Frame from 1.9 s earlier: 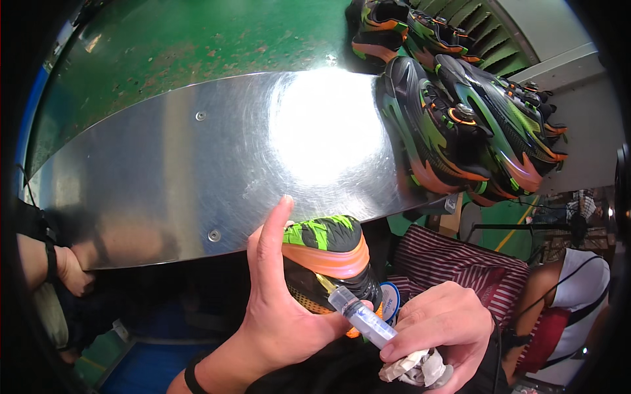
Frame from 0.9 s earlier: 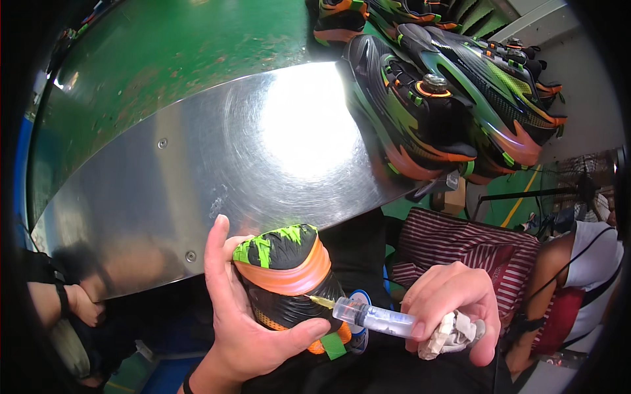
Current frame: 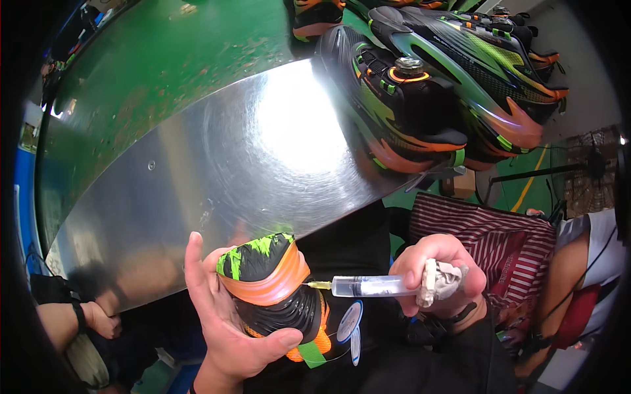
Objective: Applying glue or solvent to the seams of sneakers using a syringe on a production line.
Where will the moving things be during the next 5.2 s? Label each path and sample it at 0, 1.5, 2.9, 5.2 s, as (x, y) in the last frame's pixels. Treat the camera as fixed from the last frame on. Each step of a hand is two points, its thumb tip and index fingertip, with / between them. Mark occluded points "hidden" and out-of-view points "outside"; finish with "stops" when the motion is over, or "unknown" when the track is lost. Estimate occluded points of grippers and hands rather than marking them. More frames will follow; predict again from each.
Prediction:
syringe with cloth-wrapped plunger: (375, 287) (346, 323) hidden hidden
black, green and orange sneaker: (274, 291) (273, 291) (163, 214) hidden
left hand: (303, 337)/(195, 233) (313, 339)/(204, 233) (74, 249)/(58, 175) outside
right hand: (495, 280)/(393, 282) (481, 360)/(376, 328) (322, 275)/(328, 185) (438, 375)/(447, 339)

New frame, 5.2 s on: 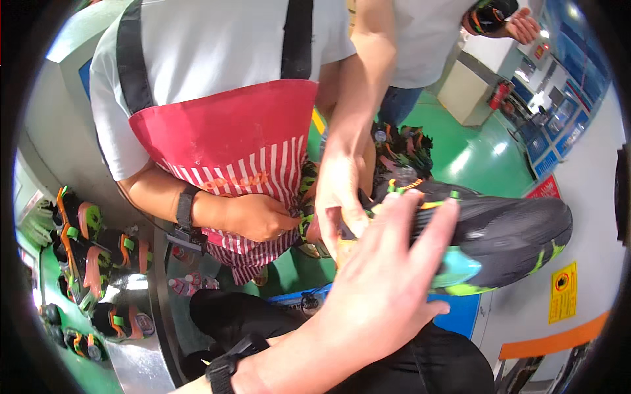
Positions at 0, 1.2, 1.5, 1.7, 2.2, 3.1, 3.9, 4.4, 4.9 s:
syringe with cloth-wrapped plunger: hidden (239, 385) (200, 382) (221, 349) (202, 368) outside (234, 389) (242, 372) (128, 355)
black, green and orange sneaker: (463, 239) hidden hidden outside outside outside stops
black, green and orange sneaker: hidden hidden hidden hidden hidden (153, 359) (170, 360) outside outside
right hand: (275, 356)/(230, 343) outside outside (285, 389)/(243, 374) (255, 392)/(215, 377) outside outside outside outside/(139, 352)

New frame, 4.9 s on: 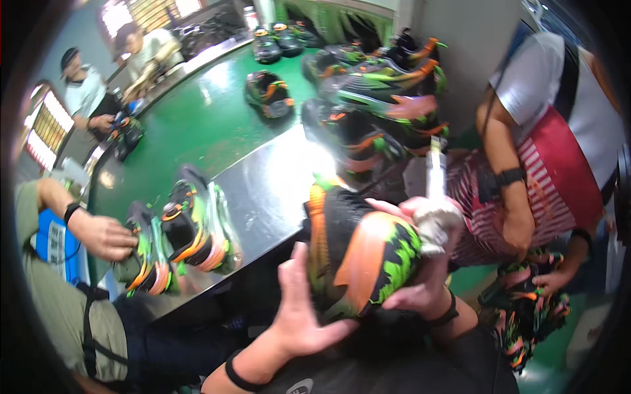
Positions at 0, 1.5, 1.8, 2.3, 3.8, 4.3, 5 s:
syringe with cloth-wrapped plunger: (436, 187) (318, 210) (318, 209) (321, 194) (323, 203) (321, 205) (332, 213)
black, green and orange sneaker: (357, 251) (293, 253) (296, 251) (285, 254) (278, 238) stops
left hand: (349, 318)/(296, 242) (233, 230)/(244, 199) (251, 234)/(246, 196) (239, 240)/(236, 204) (249, 239)/(226, 199) stops
right hand: (374, 313)/(444, 199) (318, 263)/(317, 211) (319, 261)/(317, 213) (332, 230)/(321, 199) (402, 214)/(339, 209) (396, 216)/(339, 212) (406, 226)/(350, 219)

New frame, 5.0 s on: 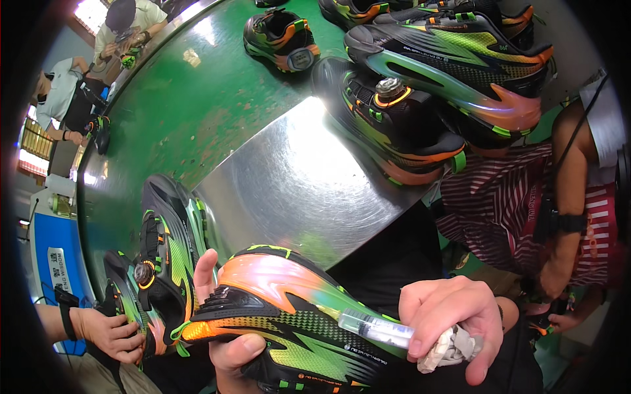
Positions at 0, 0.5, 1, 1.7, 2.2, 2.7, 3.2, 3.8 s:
syringe with cloth-wrapped plunger: (380, 330) (378, 348) (365, 351) (354, 354) (361, 361) (366, 363) (371, 356) (426, 306)
black, green and orange sneaker: (294, 320) (292, 321) (292, 320) (289, 322) (289, 325) (291, 324) (290, 324) (281, 335)
left hand: (251, 337)/(208, 250) (248, 343)/(203, 250) (261, 352)/(215, 245) (260, 355)/(216, 249) (255, 358)/(211, 251) (253, 356)/(211, 252) (250, 353)/(214, 252) (239, 373)/(183, 261)
right hand: (482, 390)/(408, 351) outside/(413, 372) outside/(399, 378) outside/(389, 389) outside/(397, 387) outside/(401, 385) outside/(401, 382) outside/(441, 359)

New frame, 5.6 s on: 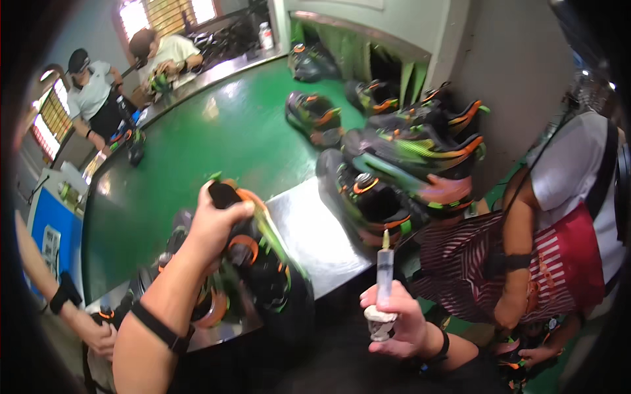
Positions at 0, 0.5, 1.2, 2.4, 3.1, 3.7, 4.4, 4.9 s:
syringe with cloth-wrapped plunger: (385, 278) (369, 283) (359, 284) (365, 266) (352, 334) (301, 329) (296, 312) (307, 339)
black, green and orange sneaker: (197, 276) (197, 276) (213, 293) (241, 293) (223, 307) (220, 307) (221, 301) (219, 296)
black, green and orange sneaker: (264, 261) (278, 234) stops
left hand: (239, 209)/(228, 182) (182, 351)/(148, 315) (247, 345)/(229, 334) (227, 324)/(239, 283) (226, 350)/(233, 334) (230, 354)/(237, 347) (230, 346)/(237, 337) (231, 342)/(240, 334)
right hand: (364, 348)/(376, 307) (367, 346)/(367, 303) (364, 337)/(359, 296) (339, 333)/(355, 283) (362, 382)/(346, 357) (312, 376)/(291, 349) (303, 354)/(292, 323) (338, 393)/(310, 355)

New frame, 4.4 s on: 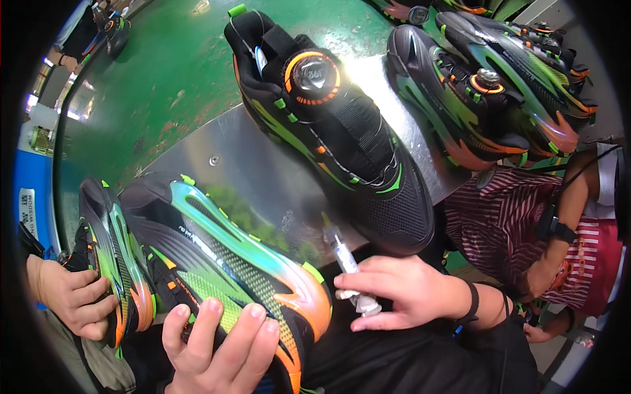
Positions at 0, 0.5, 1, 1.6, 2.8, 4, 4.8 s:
syringe with cloth-wrapped plunger: (346, 261) (386, 318) (349, 337) (332, 346) (333, 357) (355, 353) (369, 348)
black, green and orange sneaker: (232, 271) (228, 262) (220, 255) (216, 255) (217, 257) (224, 261) (231, 259)
left hand: (254, 340)/(267, 327) (257, 337)/(270, 321) (259, 339)/(270, 323) (259, 345)/(271, 329) (260, 343)/(267, 331) (258, 337)/(271, 324) (249, 330)/(256, 318)
right hand: (355, 325)/(342, 282) outside/(403, 351) outside/(376, 370) outside/(344, 391) outside outside/(375, 392) outside/(390, 385)

